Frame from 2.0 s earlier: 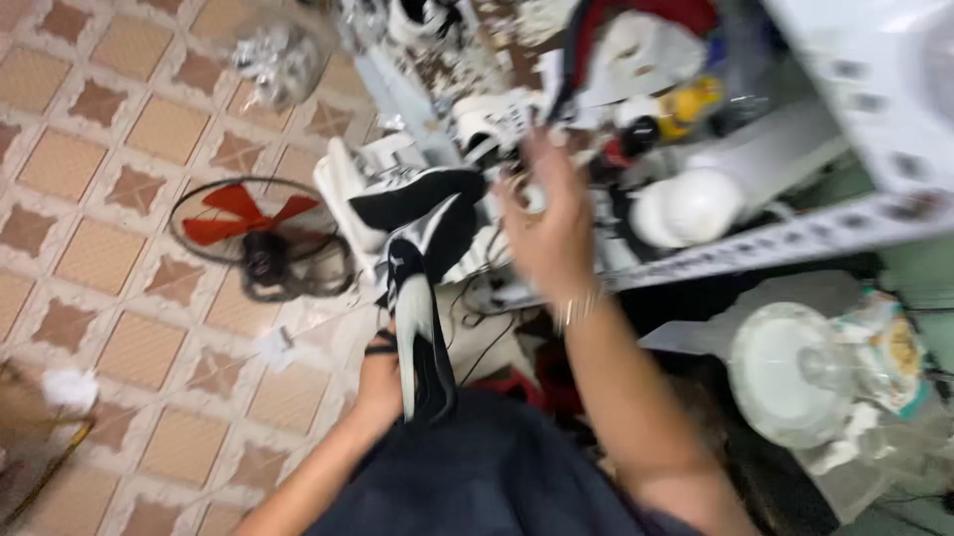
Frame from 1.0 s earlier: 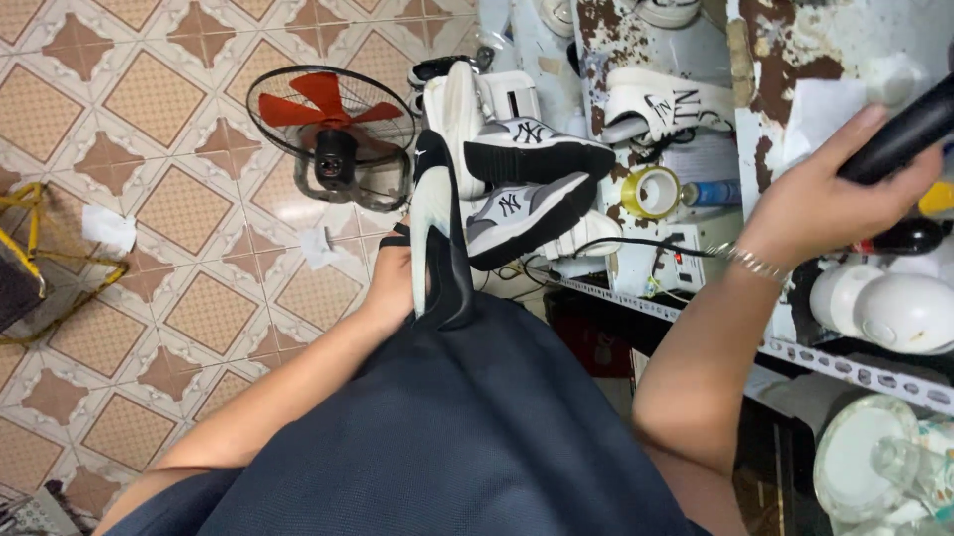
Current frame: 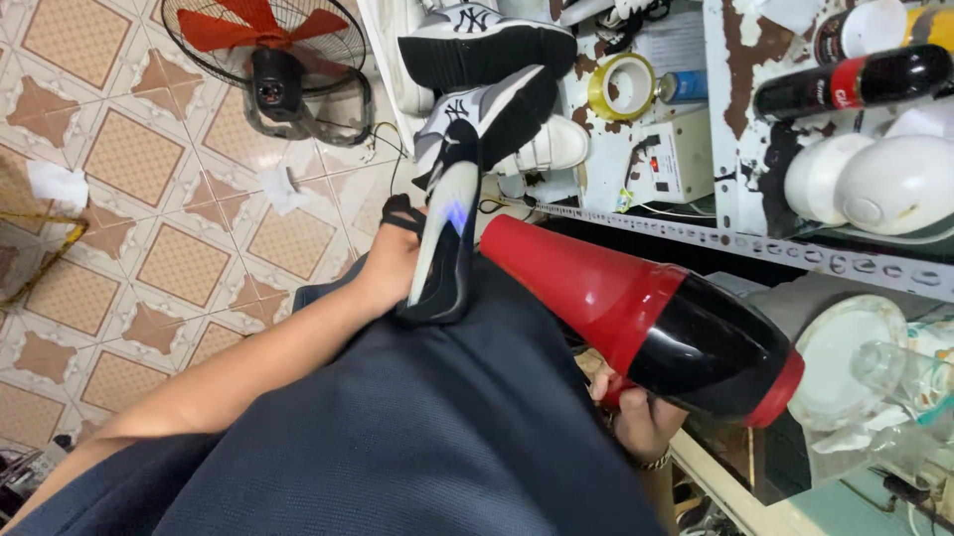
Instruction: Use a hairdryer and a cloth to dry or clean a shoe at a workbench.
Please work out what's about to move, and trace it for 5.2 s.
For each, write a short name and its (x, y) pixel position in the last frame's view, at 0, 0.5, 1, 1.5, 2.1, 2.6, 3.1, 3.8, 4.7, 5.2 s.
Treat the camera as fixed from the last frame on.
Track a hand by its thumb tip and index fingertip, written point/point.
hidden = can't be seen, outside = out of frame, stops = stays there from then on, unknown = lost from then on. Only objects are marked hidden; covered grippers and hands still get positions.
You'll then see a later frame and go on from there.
black and cream Puma shoe: (446, 226) (473, 231) (471, 225) (473, 224) (475, 226) (475, 229) (480, 227) (498, 225) (493, 223) (489, 226)
red and black hairdryer: (644, 320) (675, 340) (710, 338) (708, 329) (663, 322) (685, 324) (705, 331) (726, 338) (709, 324) (705, 328)
left hand: (449, 243)/(451, 240) (436, 223)/(469, 266) (435, 207)/(472, 257) (435, 200)/(477, 248) (454, 212)/(477, 235) (419, 199)/(480, 231) (426, 207)/(479, 247) (497, 281)/(482, 198) (487, 255)/(483, 257) (478, 254)/(470, 263)
right hand: (629, 386)/(622, 363) (659, 397)/(662, 363) (687, 394)/(715, 327) (675, 392)/(687, 347) (638, 386)/(642, 368) (656, 395)/(647, 373) (688, 404)/(665, 366) (700, 402)/(679, 357) (687, 400)/(666, 366) (683, 397)/(661, 369)

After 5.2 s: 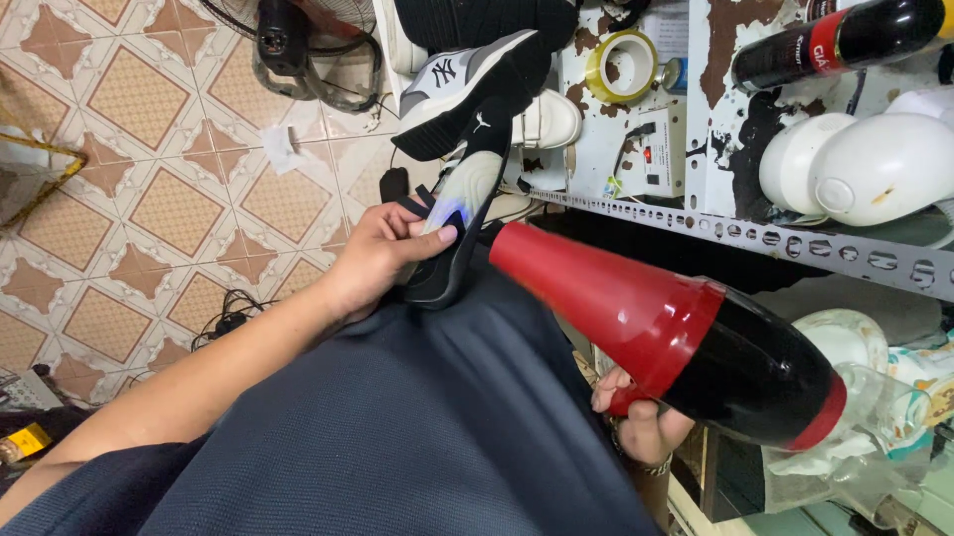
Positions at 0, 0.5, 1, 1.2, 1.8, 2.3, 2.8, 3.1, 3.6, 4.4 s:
red and black hairdryer: (674, 337) (692, 330) (701, 331) (709, 331) (688, 343) (678, 331) (671, 335) (672, 331) (677, 338) (651, 329)
left hand: (448, 233)/(439, 242) (451, 218)/(463, 236) (446, 224)/(453, 240) (443, 223)/(446, 243) (441, 220)/(441, 240) (436, 204)/(451, 227) (433, 204)/(447, 231) (440, 208)/(453, 233) (441, 210)/(450, 236) (425, 192)/(441, 231)
right hand: (646, 406)/(628, 376) (649, 408)/(642, 370) (659, 412)/(684, 339) (663, 417)/(688, 351) (637, 417)/(628, 381) (647, 415)/(623, 369) (647, 418)/(628, 368) (652, 416)/(638, 366) (656, 419)/(627, 374) (644, 413)/(630, 364)

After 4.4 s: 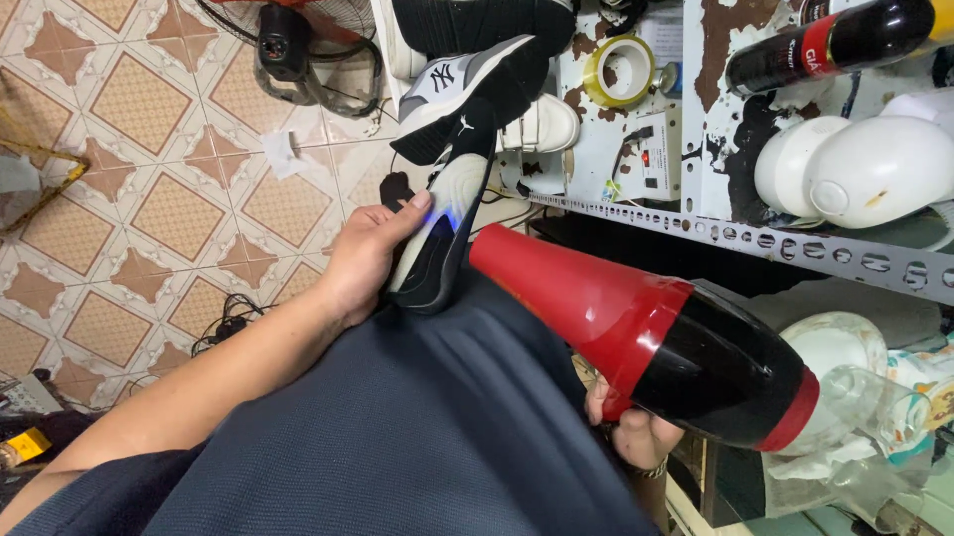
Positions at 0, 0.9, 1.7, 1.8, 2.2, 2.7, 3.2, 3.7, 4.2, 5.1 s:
red and black hairdryer: (647, 333) (666, 341) (675, 339) (673, 340) (669, 342) (669, 342) (670, 342) (658, 340) (658, 340) (683, 335)
left hand: (421, 197)/(437, 235) (429, 207)/(439, 227) (443, 226)/(444, 223) (441, 230)/(445, 223) (434, 229)/(436, 228) (431, 231)/(430, 232) (428, 230)/(429, 232) (415, 210)/(418, 231) (427, 214)/(431, 225) (392, 178)/(436, 224)
right hand: (640, 417)/(626, 368) (644, 423)/(625, 383) (635, 434)/(615, 396) (638, 433)/(618, 396) (642, 415)/(621, 386) (645, 412)/(630, 388) (644, 410)/(631, 382) (639, 412)/(621, 385) (647, 419)/(628, 386) (644, 414)/(623, 379)

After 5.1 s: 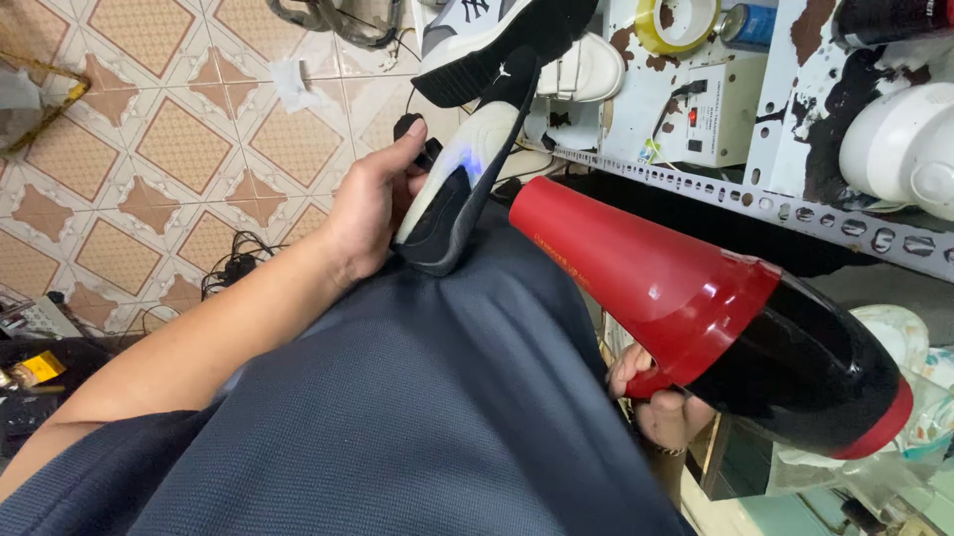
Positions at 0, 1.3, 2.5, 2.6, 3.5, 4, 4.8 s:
black and cream Puma shoe: (468, 161) (468, 164) (471, 165) (471, 165) (475, 164) (472, 161) (492, 160)
red and black hairdryer: (718, 319) (718, 331) (744, 333) (744, 332) (717, 330) (716, 329) (739, 335)
left hand: (416, 124)/(460, 180) (416, 122)/(465, 180) (418, 125)/(461, 185) (419, 125)/(468, 179) (449, 149)/(449, 185) (471, 187)/(464, 192) (471, 165)/(440, 221)
right hand: (667, 397)/(646, 358) (671, 403)/(649, 367) (701, 419)/(652, 373) (706, 422)/(656, 372) (681, 418)/(642, 373) (688, 419)/(650, 369) (670, 422)/(648, 369)

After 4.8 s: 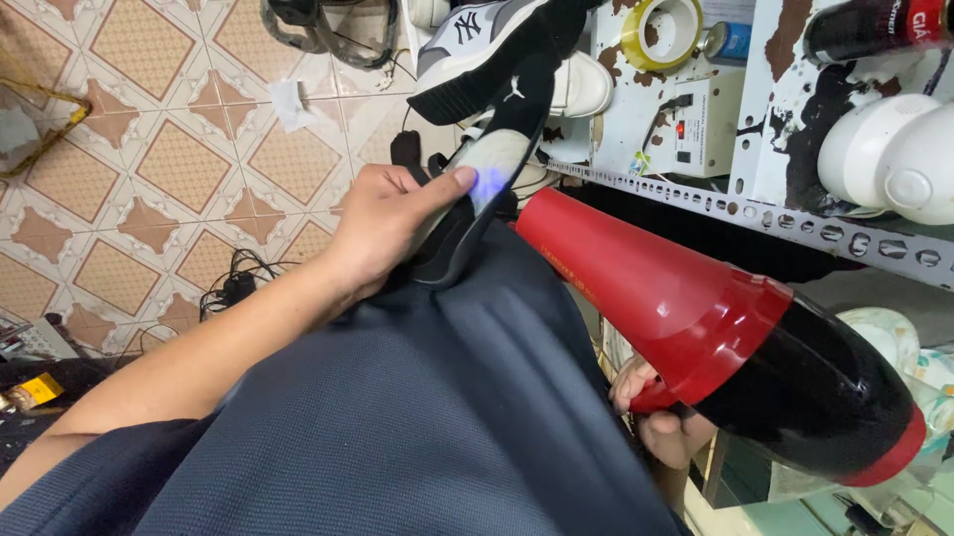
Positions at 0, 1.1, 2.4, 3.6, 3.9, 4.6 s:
black and cream Puma shoe: (484, 171) (481, 151) (427, 136) (401, 134) (398, 138) (504, 198)
red and black hairdryer: (727, 337) (698, 320) (712, 312) (679, 280) (679, 251) (596, 136)
left hand: (465, 176)/(435, 231) (453, 208)/(428, 216) (387, 109)/(424, 119) (362, 100)/(396, 134) (363, 130)/(385, 130) (439, 253)/(460, 270)
right hand: (664, 423)/(642, 373) (650, 397)/(653, 345) (663, 394)/(662, 356) (668, 369)/(621, 340) (630, 360)/(623, 329) (520, 280)/(545, 205)

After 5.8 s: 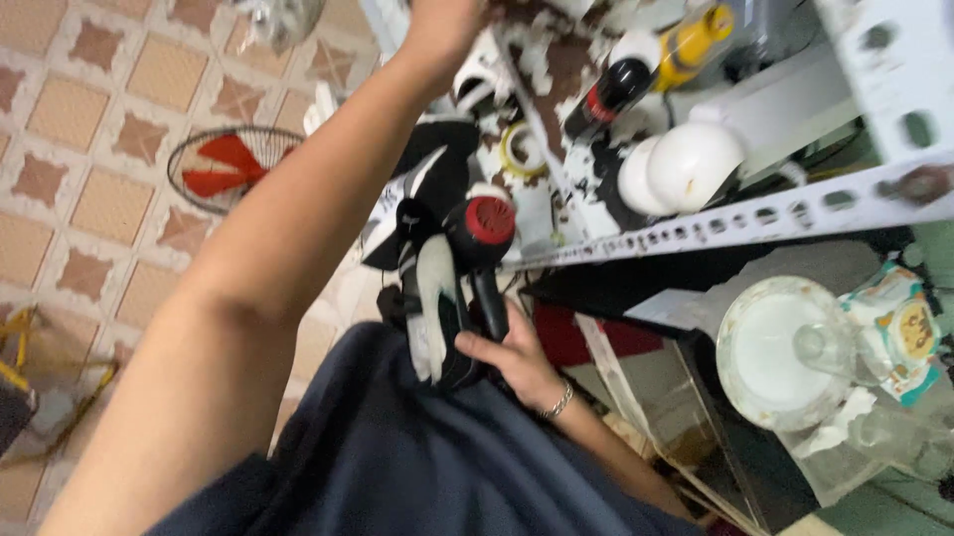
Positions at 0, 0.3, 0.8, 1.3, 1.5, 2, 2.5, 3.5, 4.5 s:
black and cream Puma shoe: (432, 298) (432, 297) (448, 296) (427, 280) (422, 271) (382, 335) (378, 316) (385, 302) (389, 295)
red and black hairdryer: (480, 231) (477, 229) (491, 221) (479, 216) (480, 214) (553, 240) (590, 292) (617, 319) (630, 342)
white cloth: (438, 32) (412, 30) (460, 235) (448, 279) (444, 277) (390, 292) stops
left hand: (515, 4)/(501, 2) outside (422, 280)/(415, 273) (440, 289)/(398, 272) (436, 285)/(394, 263) (383, 304)/(381, 290) (403, 315)/(385, 262) (414, 320)/(383, 259) (413, 320)/(370, 248)
right hand: (462, 337)/(466, 294) (460, 337)/(465, 298) (467, 326)/(476, 294) (448, 332)/(458, 281) (442, 335)/(456, 281) (545, 320)/(538, 303) (592, 372)/(577, 346) (634, 409)/(594, 392) (623, 416)/(607, 386)

